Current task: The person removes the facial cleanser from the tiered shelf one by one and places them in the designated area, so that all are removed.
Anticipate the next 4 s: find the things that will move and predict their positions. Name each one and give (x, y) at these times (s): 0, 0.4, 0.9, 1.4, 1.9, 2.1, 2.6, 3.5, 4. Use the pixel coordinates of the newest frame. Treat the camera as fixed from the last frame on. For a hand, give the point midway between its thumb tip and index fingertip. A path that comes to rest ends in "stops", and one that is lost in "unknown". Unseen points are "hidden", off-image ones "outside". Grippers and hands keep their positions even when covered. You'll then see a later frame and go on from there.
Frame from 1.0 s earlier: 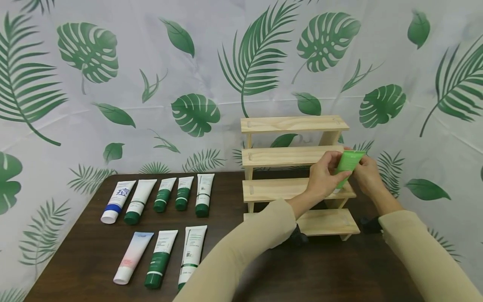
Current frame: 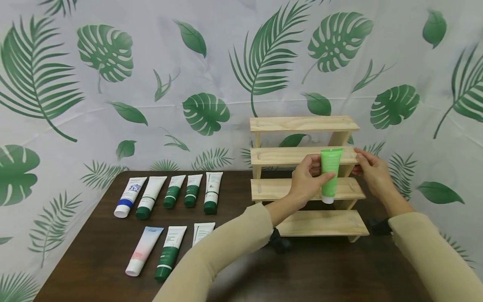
light green cleanser tube: (330, 174) (309, 177) (287, 179) (259, 184) (231, 194) (223, 198) (195, 207) (145, 226) (126, 236)
left hand: (333, 165) (311, 167) (288, 169) (260, 173) (233, 183) (224, 186) (197, 195) (149, 212) (132, 223)

